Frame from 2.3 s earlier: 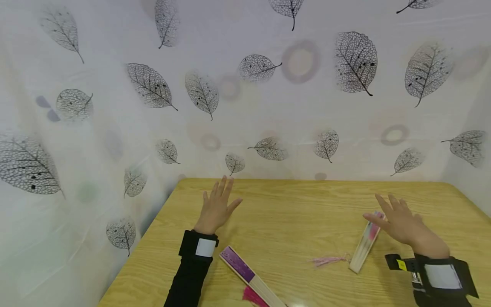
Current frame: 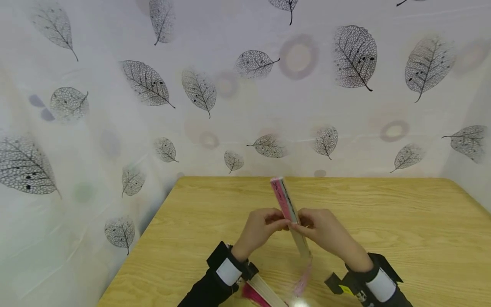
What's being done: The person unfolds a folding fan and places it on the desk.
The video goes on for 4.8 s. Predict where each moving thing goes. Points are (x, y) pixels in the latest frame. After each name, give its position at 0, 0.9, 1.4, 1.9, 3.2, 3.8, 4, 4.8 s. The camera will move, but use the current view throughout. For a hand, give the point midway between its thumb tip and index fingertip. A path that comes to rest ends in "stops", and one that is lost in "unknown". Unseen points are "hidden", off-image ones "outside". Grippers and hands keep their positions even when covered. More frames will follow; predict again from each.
pink and white folding fan: (291, 217) (290, 212) (290, 210) (291, 206) (296, 196) (296, 194) (296, 194) (298, 190)
left hand: (290, 221) (284, 214) (284, 213) (282, 214) stops
right hand: (292, 227) (289, 219) (291, 216) (295, 213) (308, 202) (311, 200) (311, 201) (314, 197)

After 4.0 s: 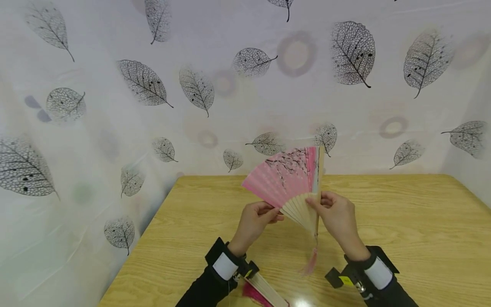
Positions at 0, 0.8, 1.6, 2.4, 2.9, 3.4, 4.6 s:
pink and white folding fan: (295, 192) (297, 188) (300, 184) (301, 183) (302, 182) (302, 180) (303, 176)
left hand: (280, 210) (280, 209) (279, 207) (279, 207) (279, 207) (278, 206) (273, 202)
right hand: (310, 199) (313, 195) (318, 193) (318, 191) (321, 191) (322, 189) (328, 192)

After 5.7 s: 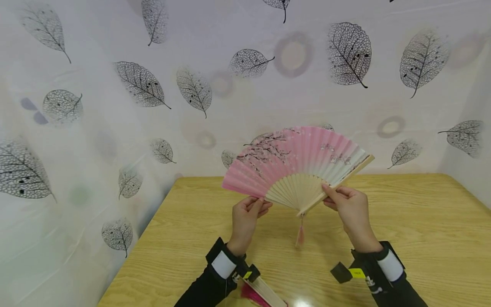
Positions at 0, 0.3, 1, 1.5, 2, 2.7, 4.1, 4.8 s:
pink and white folding fan: (299, 171) (297, 169) (296, 166) (295, 164) (294, 163) (291, 160) (310, 155) (373, 196)
left hand: (265, 198) (263, 197) (261, 197) (260, 195) (258, 194) (256, 193) (275, 185) (341, 208)
right hand: (327, 191) (327, 191) (328, 189) (327, 189) (327, 189) (324, 187) (345, 184) (408, 206)

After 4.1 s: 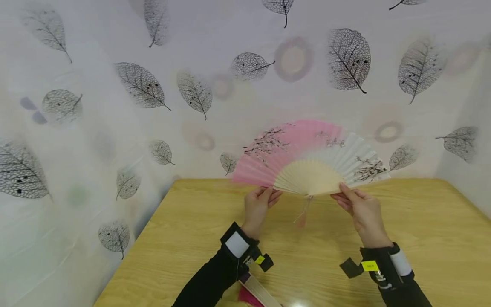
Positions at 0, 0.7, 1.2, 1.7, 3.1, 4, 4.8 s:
pink and white folding fan: (309, 159) (371, 200) (375, 208) stops
purple folding fan: (253, 286) (253, 286) (253, 286) (253, 286) (263, 219) (277, 195) (277, 197)
left hand: (274, 188) (339, 212) (340, 220) (307, 186) (244, 183) (281, 208) (282, 207)
right hand: (343, 188) (405, 210) unknown

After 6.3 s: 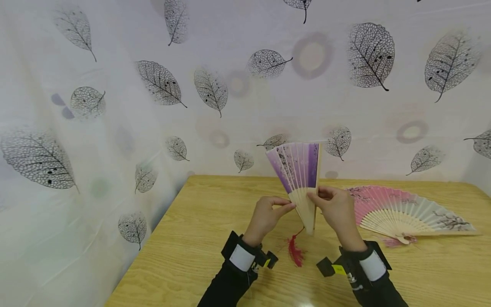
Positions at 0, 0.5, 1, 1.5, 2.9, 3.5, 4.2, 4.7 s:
purple folding fan: (301, 185) (302, 184) (303, 182) (305, 180) (312, 175) (308, 173) stops
right hand: (311, 191) (314, 190) (318, 188) (321, 187) (330, 183) stops

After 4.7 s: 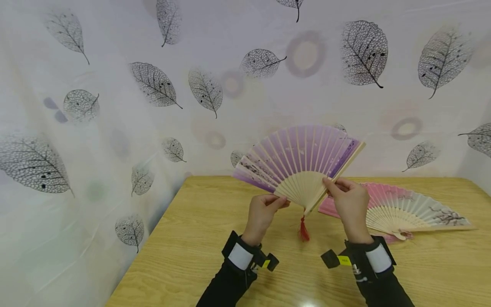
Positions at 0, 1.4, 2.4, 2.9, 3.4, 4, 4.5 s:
purple folding fan: (302, 169) (298, 163) (295, 158) (292, 156) (289, 154) (288, 153) (261, 176)
left hand: (287, 198) (280, 193) (276, 189) (273, 189) (268, 189) (267, 187) (243, 198)
right hand: (326, 180) (329, 182) (327, 182) (326, 182) (324, 185) (322, 185) (287, 198)

